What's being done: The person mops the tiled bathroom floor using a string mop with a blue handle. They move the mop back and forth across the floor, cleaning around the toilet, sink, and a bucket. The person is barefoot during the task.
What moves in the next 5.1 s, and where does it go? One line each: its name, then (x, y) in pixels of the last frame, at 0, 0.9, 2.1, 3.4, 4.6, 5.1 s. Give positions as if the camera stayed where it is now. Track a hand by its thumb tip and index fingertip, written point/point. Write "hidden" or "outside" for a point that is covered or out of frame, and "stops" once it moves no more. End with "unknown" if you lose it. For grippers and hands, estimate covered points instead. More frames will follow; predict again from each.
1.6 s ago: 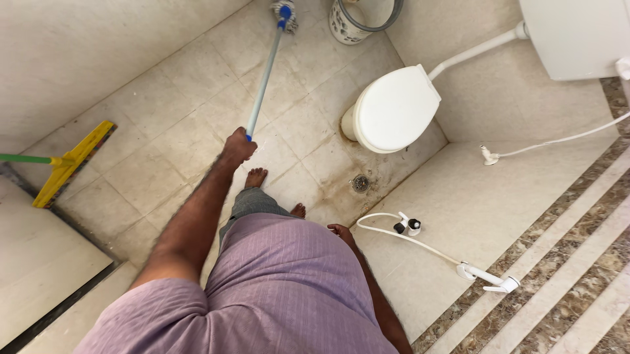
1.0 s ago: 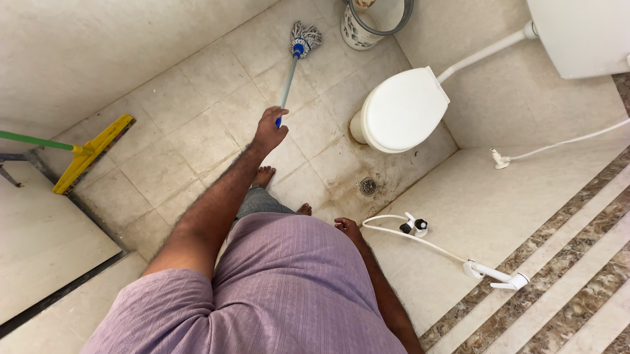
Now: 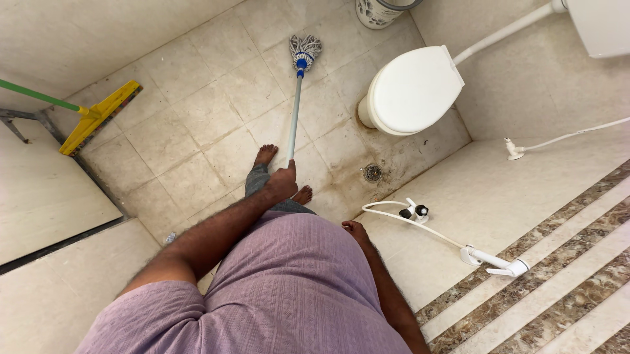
string mop with grey and blue handle: (297, 93) outside (247, 131) (241, 51) (245, 145) (223, 118)
left hand: (290, 181)/(288, 159) (292, 65)/(291, 49) (237, 223)/(232, 218) (237, 121)/(240, 108) (271, 197)/(272, 185) (222, 208)/(224, 200)
right hand: (339, 223)/(337, 219) (330, 172)/(329, 169) (333, 217)/(331, 213) (327, 202)/(326, 198) (292, 214)/(296, 188) (274, 178)/(276, 160)

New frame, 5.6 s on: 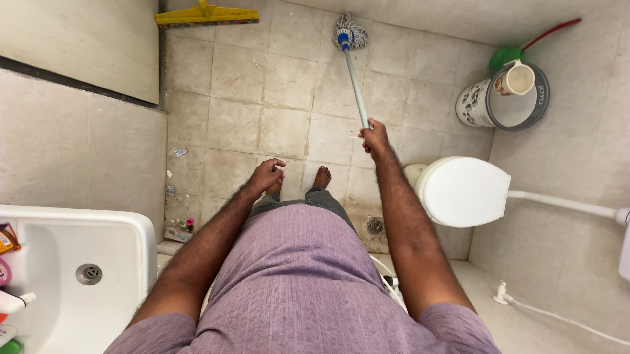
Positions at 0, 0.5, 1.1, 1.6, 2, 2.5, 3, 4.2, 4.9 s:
string mop with grey and blue handle: (351, 69) (343, 130) (347, 131) (359, 77) (361, 80) (338, 135) (298, 184) (264, 155) (256, 147)
left hand: (280, 172)/(284, 166) (290, 178)/(293, 174) (286, 178)/(289, 173) (310, 170)/(311, 164) (314, 183)/(313, 174) (297, 211)/(297, 203) (276, 233)/(278, 225) (263, 228)/(263, 219) (259, 221)/(258, 214)
right hand: (362, 132)/(371, 119) (348, 216)/(357, 198) (366, 214)/(370, 196) (382, 142)/(386, 126) (368, 146)/(375, 127) (351, 215)/(358, 193) (345, 270)/(346, 245) (320, 224)/(316, 200) (323, 200)/(318, 180)

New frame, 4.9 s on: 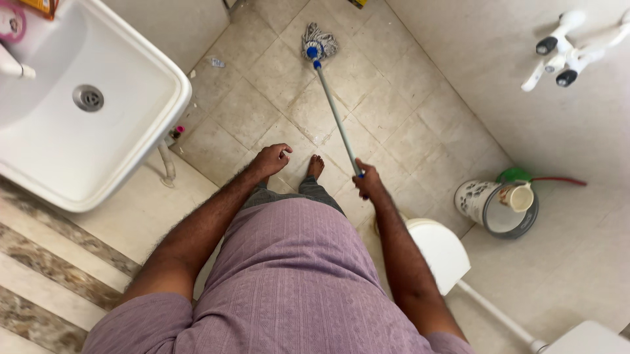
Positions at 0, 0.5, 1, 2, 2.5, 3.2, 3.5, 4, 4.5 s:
string mop with grey and blue handle: (329, 95) (335, 56) (339, 88) (324, 72) (321, 72) (347, 151) (354, 141) (390, 74) (386, 63)
left hand: (289, 159)/(290, 153) (297, 167)/(296, 160) (299, 169)/(300, 162) (280, 169)/(280, 162) (273, 183)/(275, 176) (289, 174)/(292, 168) (297, 171)/(299, 165) (311, 149)/(313, 143) (362, 116)/(352, 106)
right hand: (353, 178)/(357, 160) (356, 117)/(360, 100) (364, 176)/(367, 156) (346, 145)/(350, 126) (349, 150)/(351, 128) (347, 241)/(357, 229) (345, 225)/(355, 216) (380, 133)/(379, 132) (364, 122)/(354, 122)

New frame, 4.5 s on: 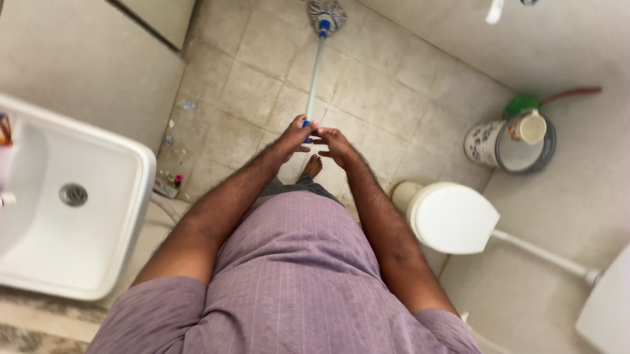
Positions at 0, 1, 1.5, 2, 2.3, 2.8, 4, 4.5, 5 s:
string mop with grey and blue handle: (318, 64) (299, 104) (350, 154) (372, 190) (358, 193) (372, 164) (473, 137) (399, 125) (358, 82)
left hand: (313, 124)/(304, 115) (270, 171)/(265, 151) (302, 201)/(307, 190) (314, 211)/(319, 204) (294, 201)/(301, 196) (342, 176)/(362, 164) (480, 121)/(478, 113) (402, 89)/(404, 86) (367, 16)/(374, 22)
right hand: (319, 128)/(311, 130) (317, 206)/(316, 201) (341, 251)/(340, 244) (338, 255)/(337, 250) (327, 226)/(327, 221) (341, 166)/(356, 157) (445, 122)/(439, 125) (395, 102)/(385, 107) (362, 71)/(352, 62)

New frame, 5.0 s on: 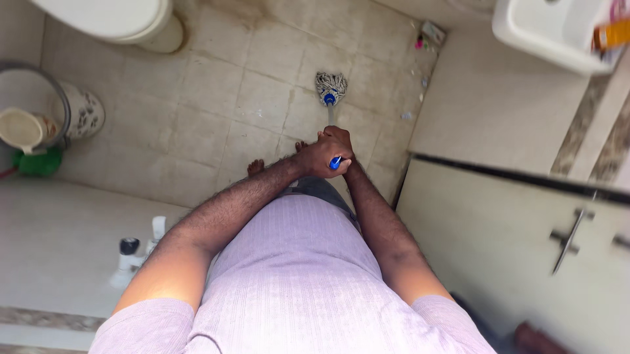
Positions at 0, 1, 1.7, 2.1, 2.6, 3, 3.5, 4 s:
string mop with grey and blue handle: (332, 116) (314, 162) (334, 183) (338, 173) (336, 131) (336, 112) (341, 156) (329, 151)
left hand: (348, 164)/(337, 163) (320, 231)/(324, 225) (348, 243)/(354, 236) (351, 233)/(353, 231) (330, 184)/(336, 167) (284, 212)/(284, 202) (266, 213)/(268, 205) (263, 209)/(265, 202)
right hand: (317, 134)/(328, 141) (306, 236)/(325, 210) (361, 274)/(365, 249) (359, 267)/(365, 249) (337, 195)/(341, 179) (340, 162)/(344, 154) (355, 225)/(355, 211) (326, 226)/(334, 213)

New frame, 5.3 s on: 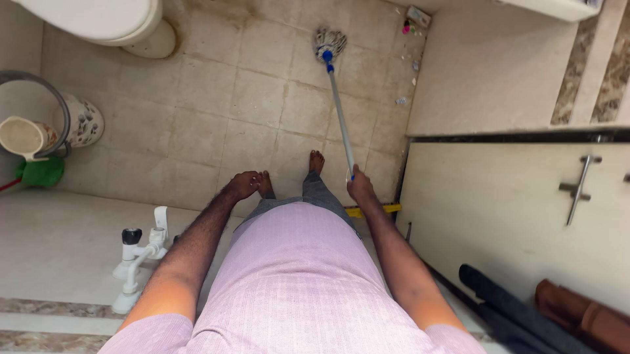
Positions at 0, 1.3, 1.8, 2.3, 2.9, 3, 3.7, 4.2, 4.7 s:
string mop with grey and blue handle: (338, 100) (341, 41) (335, 110) (335, 94) (343, 37) (341, 46) (353, 156) (373, 121) (391, 50)
left hand: (258, 185)/(260, 180) (267, 179)/(266, 173) (259, 183)/(258, 176) (264, 178)/(263, 172) (262, 191)/(260, 184) (262, 192)/(260, 185) (262, 189)/(263, 182) (275, 189)/(274, 182) (309, 177)/(307, 171)
right hand: (350, 181)/(357, 163) (345, 99)/(344, 93) (342, 190)/(347, 172) (343, 163)/(346, 149) (357, 96)/(354, 92) (356, 113)/(354, 103) (355, 237)/(361, 224) (383, 190)/(388, 177) (406, 106)/(403, 100)

